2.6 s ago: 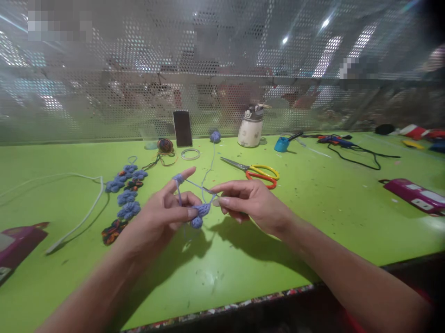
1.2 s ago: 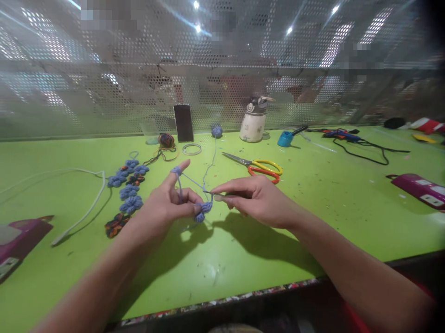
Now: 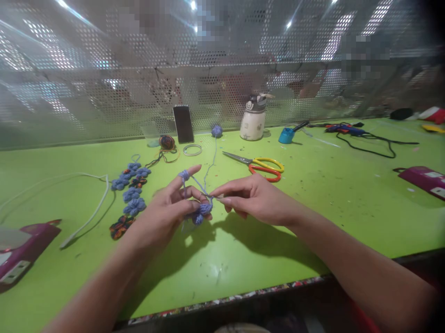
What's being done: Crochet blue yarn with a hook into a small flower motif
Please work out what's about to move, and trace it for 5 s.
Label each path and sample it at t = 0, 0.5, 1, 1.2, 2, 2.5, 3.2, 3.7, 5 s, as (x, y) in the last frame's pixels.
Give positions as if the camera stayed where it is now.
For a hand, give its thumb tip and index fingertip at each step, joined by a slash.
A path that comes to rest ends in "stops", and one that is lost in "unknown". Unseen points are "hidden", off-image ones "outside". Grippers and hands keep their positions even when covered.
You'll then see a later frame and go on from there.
green-handled crochet hook: (216, 197) (215, 198) (219, 204) (215, 198) (212, 196) (215, 190) (220, 191) (218, 202) (220, 213)
blue crochet flower motif: (203, 212) (200, 215) (199, 211) (201, 217) (199, 223) (207, 220) (201, 204) (205, 209) (213, 216)
left hand: (207, 199)/(200, 168) (214, 206)/(188, 166) (212, 205)/(187, 157) (211, 202)/(186, 166) (211, 207)/(200, 166) (213, 205)/(192, 166) (205, 202)/(201, 172) (211, 208)/(209, 176) (211, 211)/(216, 189)
right hand: (220, 201)/(206, 197) (217, 203)/(204, 199) (210, 199)/(206, 196) (210, 195)/(209, 192) (214, 202)/(207, 198) (214, 198)/(203, 189) (224, 196)/(213, 193) (233, 204)/(214, 209) (235, 212)/(222, 216)

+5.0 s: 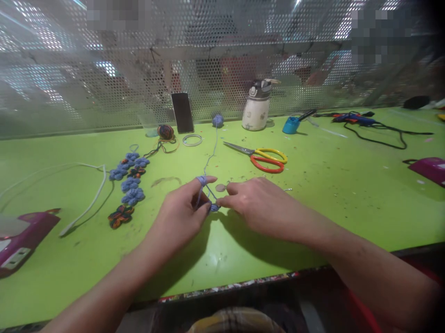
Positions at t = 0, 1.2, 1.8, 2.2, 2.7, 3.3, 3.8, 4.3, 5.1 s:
green-handled crochet hook: (220, 203) (218, 190) (215, 190) (212, 190) (221, 187) (219, 185) (218, 192) (222, 187) (226, 184)
blue crochet flower motif: (213, 207) (208, 197) (208, 198) (210, 199) (211, 206) (211, 203) (212, 201) (212, 201) (214, 206)
left hand: (211, 201)/(216, 180) (209, 190)/(202, 167) (209, 189)/(205, 170) (212, 193)/(197, 160) (213, 195)/(207, 167) (213, 191)/(204, 166) (212, 190)/(203, 167) (212, 189)/(204, 167) (212, 193)/(201, 164)
right hand: (235, 203)/(221, 207) (238, 192)/(222, 194) (234, 190)/(217, 195) (214, 193)/(205, 191) (214, 200)/(206, 190) (215, 197)/(207, 184) (237, 190)/(216, 195) (220, 195)/(222, 196) (215, 201)/(220, 200)

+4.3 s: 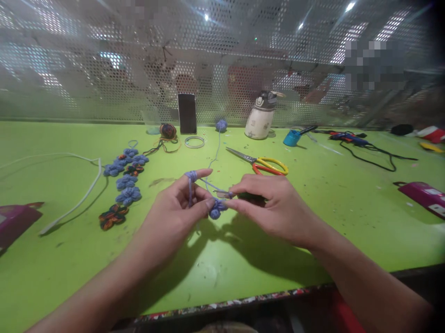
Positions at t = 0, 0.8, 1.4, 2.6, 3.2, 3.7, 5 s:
blue crochet flower motif: (217, 208) (220, 214) (222, 215) (223, 218) (222, 218) (220, 219) (219, 223)
left hand: (218, 196)/(210, 172) (220, 200)/(208, 168) (221, 201)/(208, 168) (226, 210)/(207, 168) (215, 216)/(206, 168) (208, 210)/(208, 173) (208, 208)/(211, 176)
right hand: (227, 203)/(228, 204) (222, 209)/(226, 208) (226, 213)/(227, 207) (227, 206)/(230, 211) (228, 205)/(231, 211) (227, 207)/(230, 212) (226, 212)/(231, 215)

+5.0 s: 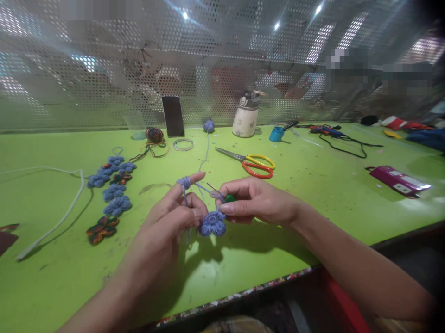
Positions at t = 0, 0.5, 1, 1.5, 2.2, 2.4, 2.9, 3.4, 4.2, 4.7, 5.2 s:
left hand: (201, 210)/(202, 177) (220, 213)/(203, 175) (216, 212)/(205, 175) (214, 212)/(204, 175) (214, 215)/(204, 175) (213, 214)/(205, 175) (215, 214)/(206, 175) (215, 213)/(207, 176) (224, 215)/(208, 176) stops

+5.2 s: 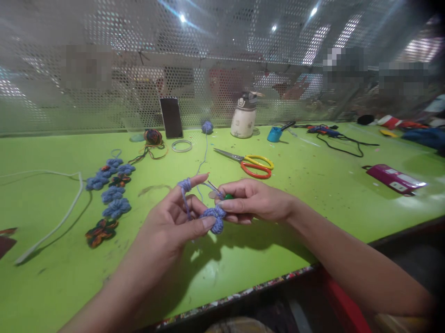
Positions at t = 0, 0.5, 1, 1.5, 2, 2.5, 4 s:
left hand: (220, 216)/(204, 179) (221, 214)/(206, 178) (218, 210)/(202, 177) (216, 209)/(201, 177) (216, 209)/(200, 176) (216, 211)/(201, 177) (218, 209)/(194, 170)
right hand: (218, 207)/(224, 216) (217, 206)/(223, 214) (217, 209)/(223, 217) (217, 210)/(222, 216) (217, 209)/(222, 214) (221, 222)/(222, 215) (225, 199)/(217, 193)

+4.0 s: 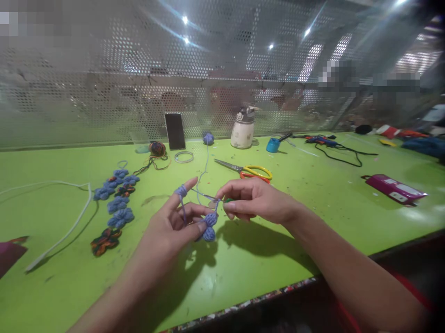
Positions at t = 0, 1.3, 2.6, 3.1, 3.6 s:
green-handled crochet hook: (222, 201) (221, 192) (216, 202) (226, 197) (235, 187)
blue crochet flower motif: (209, 227) (201, 214) (211, 222) (222, 220) (228, 207)
left hand: (215, 219)/(195, 181) (209, 208)/(178, 173) (192, 196)/(171, 168) (128, 178)/(116, 197) (166, 193)/(157, 222)
right hand: (223, 209)/(216, 203) (222, 201)/(213, 199) (210, 219)/(214, 213) (222, 217)/(223, 208) (230, 203)/(230, 196)

